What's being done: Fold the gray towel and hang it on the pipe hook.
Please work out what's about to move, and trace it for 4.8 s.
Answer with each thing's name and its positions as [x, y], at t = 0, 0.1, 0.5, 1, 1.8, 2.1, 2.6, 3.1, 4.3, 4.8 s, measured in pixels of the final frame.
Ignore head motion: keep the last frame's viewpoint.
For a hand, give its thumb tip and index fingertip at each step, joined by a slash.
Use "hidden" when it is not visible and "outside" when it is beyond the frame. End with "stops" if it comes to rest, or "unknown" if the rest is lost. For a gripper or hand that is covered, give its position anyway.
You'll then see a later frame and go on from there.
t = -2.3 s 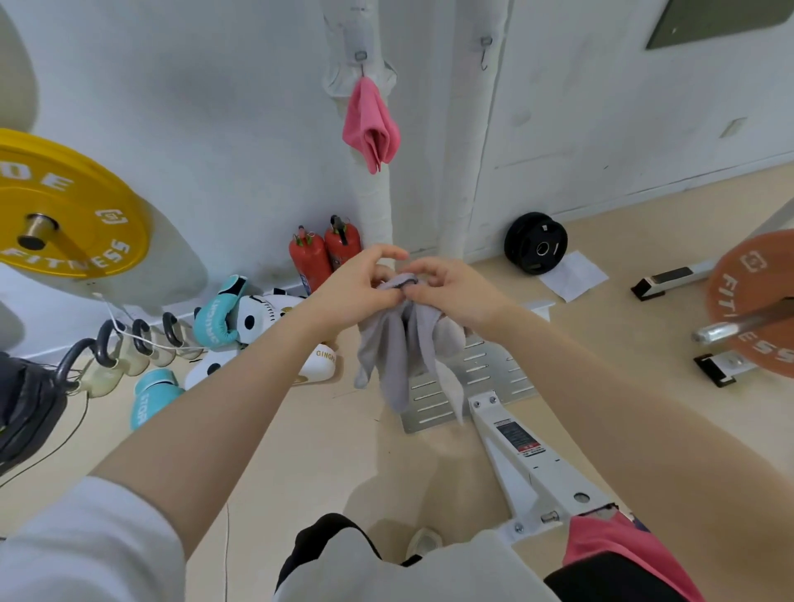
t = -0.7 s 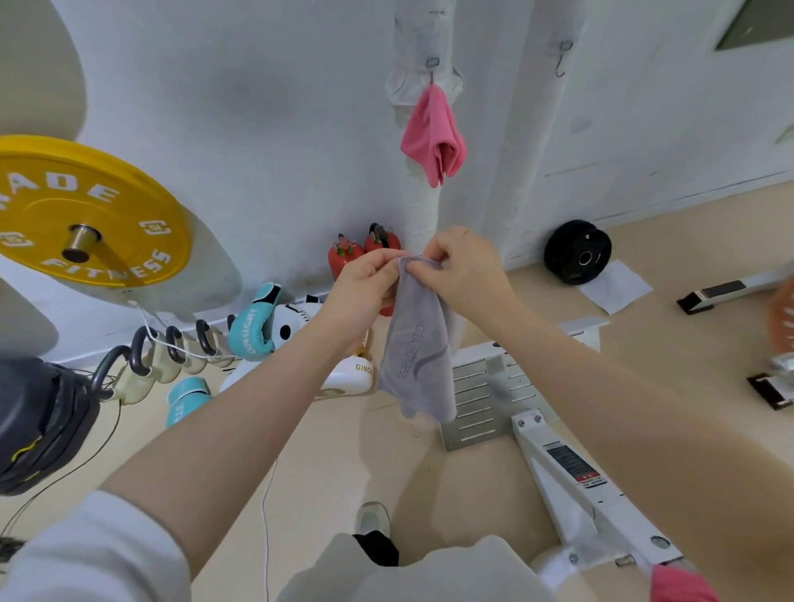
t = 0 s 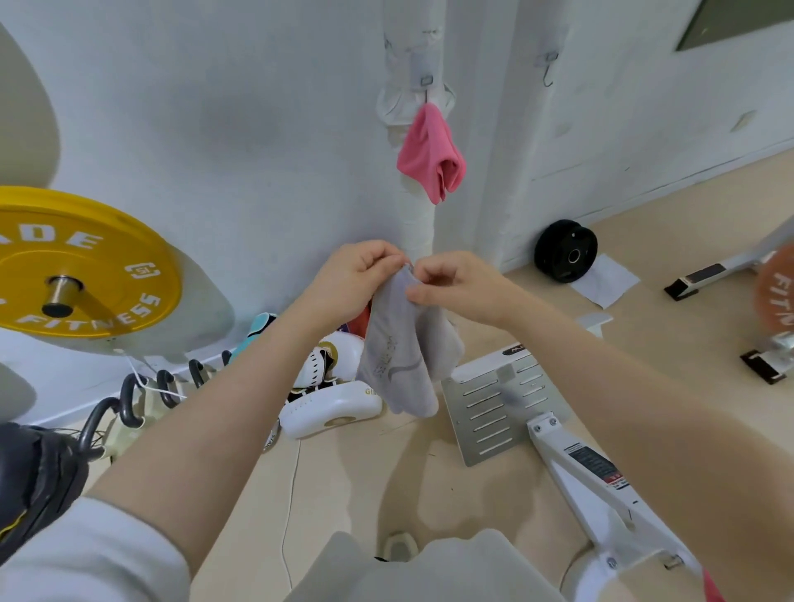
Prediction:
gray towel: [407, 344] [404, 345] [410, 359] [385, 360] [459, 300] [544, 293] [603, 283] [686, 311] [724, 314] [709, 306]
left hand: [398, 257]/[412, 267] [390, 252]/[399, 264] [365, 261]/[359, 273] [389, 293]/[373, 304] [415, 245]/[414, 254] [475, 240]/[474, 258] [552, 233]/[564, 249] [670, 234]/[675, 232] [747, 227]/[739, 235] [685, 228]/[696, 231]
right hand: [406, 294]/[430, 301] [398, 308]/[430, 310] [417, 279]/[428, 292] [414, 325]/[423, 324] [564, 273]/[546, 265] [614, 236]/[608, 228] [708, 240]/[731, 241] [720, 247]/[709, 237] [720, 237]/[754, 243] [749, 261]/[780, 267]

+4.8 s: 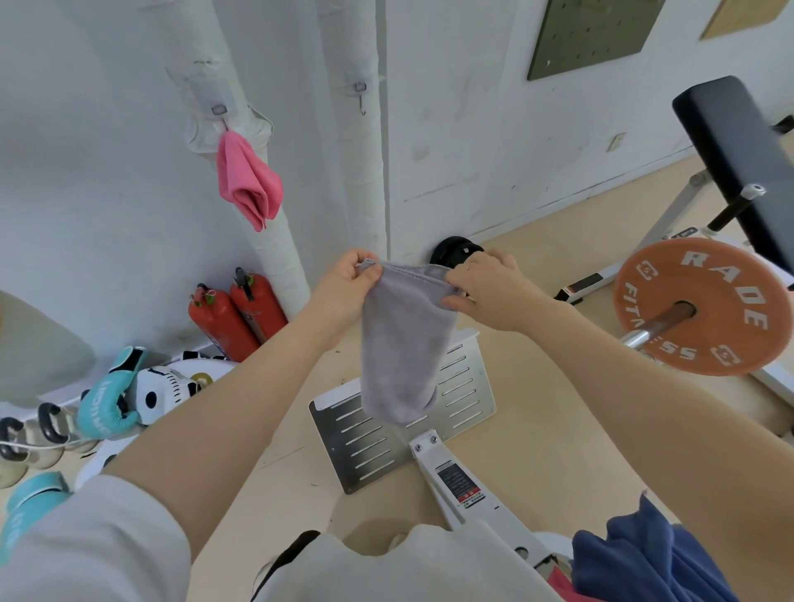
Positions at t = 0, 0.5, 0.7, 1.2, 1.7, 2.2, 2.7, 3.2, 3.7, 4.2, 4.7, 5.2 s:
gray towel: [404, 339] [391, 321] [368, 327] [427, 316] [415, 339] [371, 303] [298, 278] [233, 282] [179, 277] [222, 277] [263, 196] [335, 164]
left hand: [379, 263]/[384, 265] [368, 249]/[370, 251] [361, 247]/[366, 253] [350, 276]/[353, 274] [423, 283]/[409, 276] [341, 191]/[350, 202] [350, 205]/[358, 219] [212, 205]/[219, 220] [179, 236]/[257, 278] [234, 228]/[259, 242] [263, 162]/[280, 169] [303, 143]/[304, 140]
right hand: [443, 292]/[463, 298] [432, 291]/[449, 302] [421, 333]/[445, 327] [444, 261]/[435, 239] [411, 266]/[403, 241] [418, 319]/[401, 311] [342, 287]/[337, 256] [318, 287]/[305, 284] [259, 259]/[251, 252] [268, 231]/[258, 241] [322, 187]/[313, 179] [371, 135]/[373, 155]

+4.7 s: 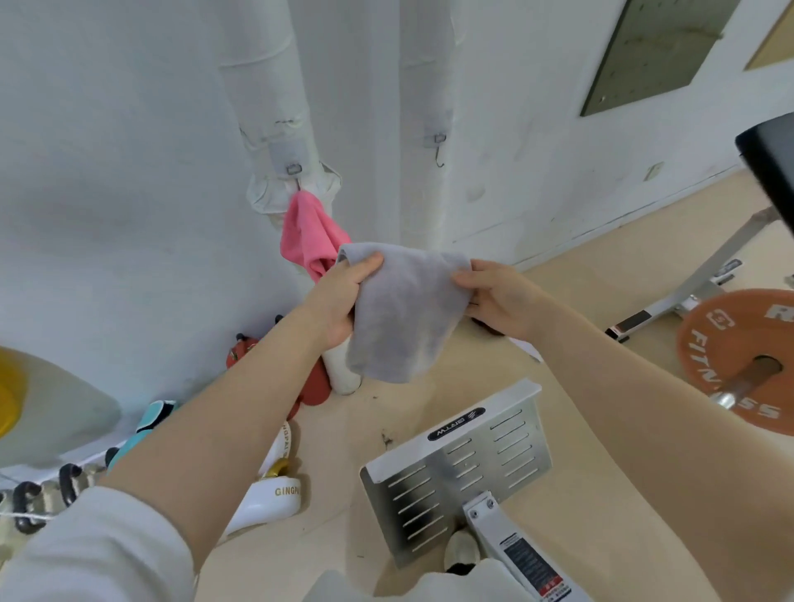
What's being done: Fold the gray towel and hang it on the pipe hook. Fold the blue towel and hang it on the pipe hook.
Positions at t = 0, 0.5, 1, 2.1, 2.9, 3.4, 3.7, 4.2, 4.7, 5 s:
gray towel: [403, 308] [461, 268] [497, 246] [486, 274] [448, 246] [449, 197] [446, 216] [437, 195] stops
left hand: [383, 253]/[395, 255] [419, 224]/[416, 217] [497, 234]/[476, 211] [480, 279]/[455, 225] [432, 213]/[442, 217] [425, 160]/[423, 174] [428, 174]/[431, 186] [428, 250]/[422, 250] [488, 329]/[491, 332] [525, 435]/[530, 438]
right hand: [449, 279]/[436, 268] [503, 216]/[495, 233] [522, 248]/[522, 203] [531, 230]/[511, 251] [455, 207]/[444, 203] [450, 153]/[444, 149] [443, 175]/[446, 172] [450, 249]/[444, 255] [543, 332]/[534, 336] [583, 472]/[572, 474]

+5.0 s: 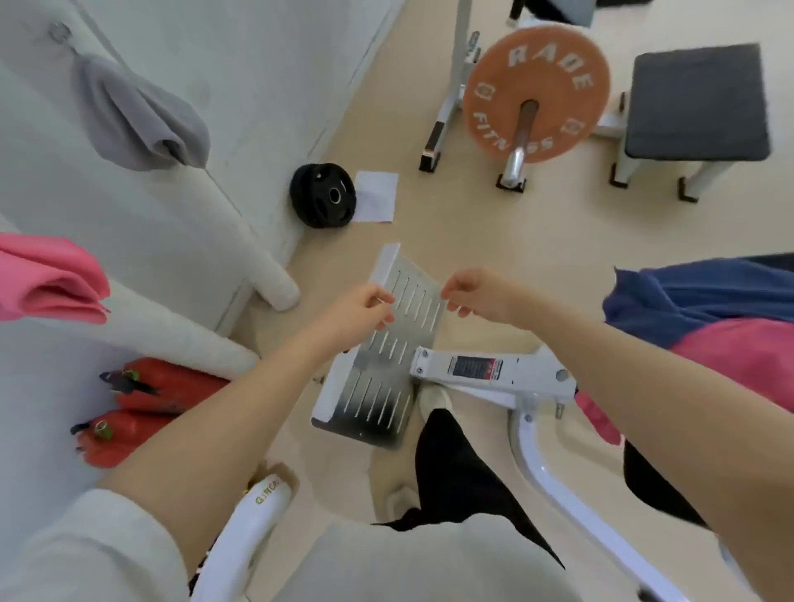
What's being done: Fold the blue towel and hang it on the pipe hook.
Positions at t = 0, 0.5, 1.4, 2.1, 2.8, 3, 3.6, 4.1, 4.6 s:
blue towel: [695, 295] [695, 295] [701, 294] [788, 356] [646, 582] [693, 598] [713, 574] outside outside
pink towel: [726, 360] [726, 360] [666, 356] [561, 526] stops
left hand: [388, 302]/[396, 301] [568, 390]/[579, 390] outside/[774, 404] outside outside outside outside outside outside
right hand: [449, 293]/[445, 302] [646, 406]/[635, 411] outside outside outside outside outside outside outside

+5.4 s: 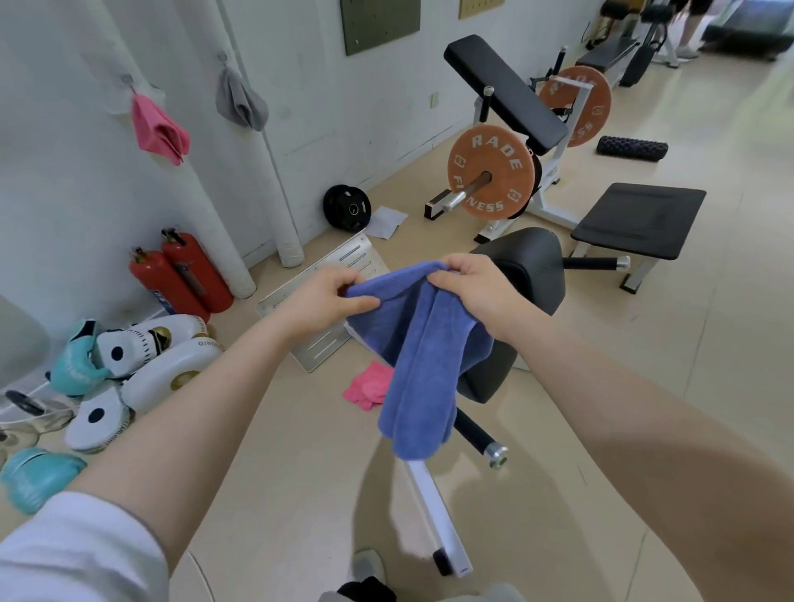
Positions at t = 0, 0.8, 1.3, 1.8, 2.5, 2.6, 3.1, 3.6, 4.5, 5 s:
blue towel: [422, 351] [306, 330] [299, 327] [324, 327] [348, 309] [341, 320] [276, 348] [271, 322] [298, 335] [285, 325]
left hand: [377, 301]/[366, 304] [291, 257]/[307, 252] [277, 258]/[292, 248] [305, 245]/[333, 255] [297, 252]/[302, 253] [301, 260]/[299, 262] [277, 289]/[269, 300] [211, 275]/[221, 257] [189, 277]/[229, 297] [254, 276]/[260, 274]
right hand: [428, 272]/[423, 280] [304, 262]/[311, 263] [272, 253]/[286, 258] [303, 253]/[314, 257] [345, 297]/[363, 304] [339, 285]/[360, 283] [303, 283]/[318, 289] [330, 308]/[355, 305] [361, 247]/[352, 239] [291, 272]/[284, 273]

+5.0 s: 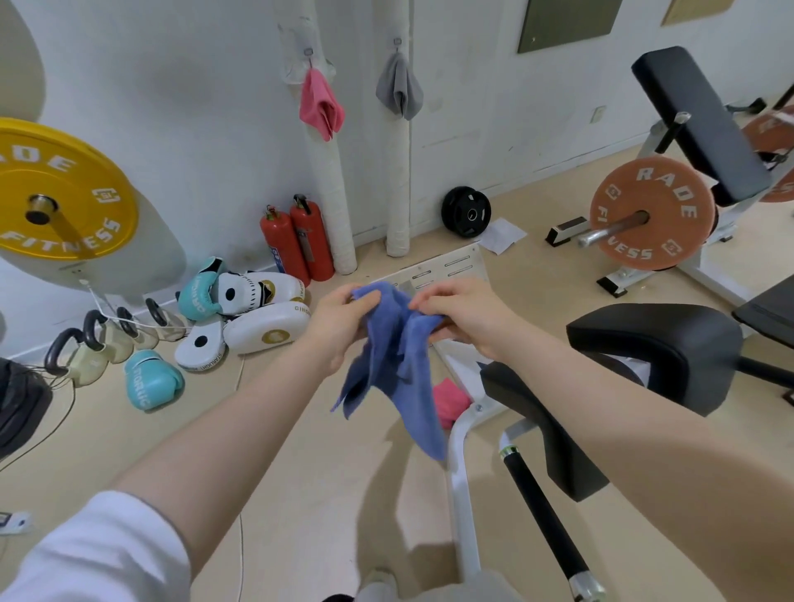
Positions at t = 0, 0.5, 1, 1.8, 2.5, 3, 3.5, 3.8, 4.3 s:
blue towel: [395, 360] [400, 365] [425, 382] [434, 352] [608, 263] [639, 403] [617, 395] [588, 364] [590, 372]
left hand: [377, 294]/[382, 291] [398, 290]/[416, 292] [409, 310]/[424, 299] [394, 282]/[411, 291] [558, 243]/[578, 242] [654, 427]/[669, 431] [601, 426]/[608, 415] [532, 343]/[569, 354] [587, 361]/[567, 325]
right hand: [419, 307]/[414, 308] [390, 299]/[384, 299] [395, 290]/[431, 300] [476, 309]/[490, 325] [651, 247]/[667, 239] [707, 419]/[709, 413] [676, 383]/[662, 385] [592, 318]/[581, 317] [595, 354]/[609, 348]

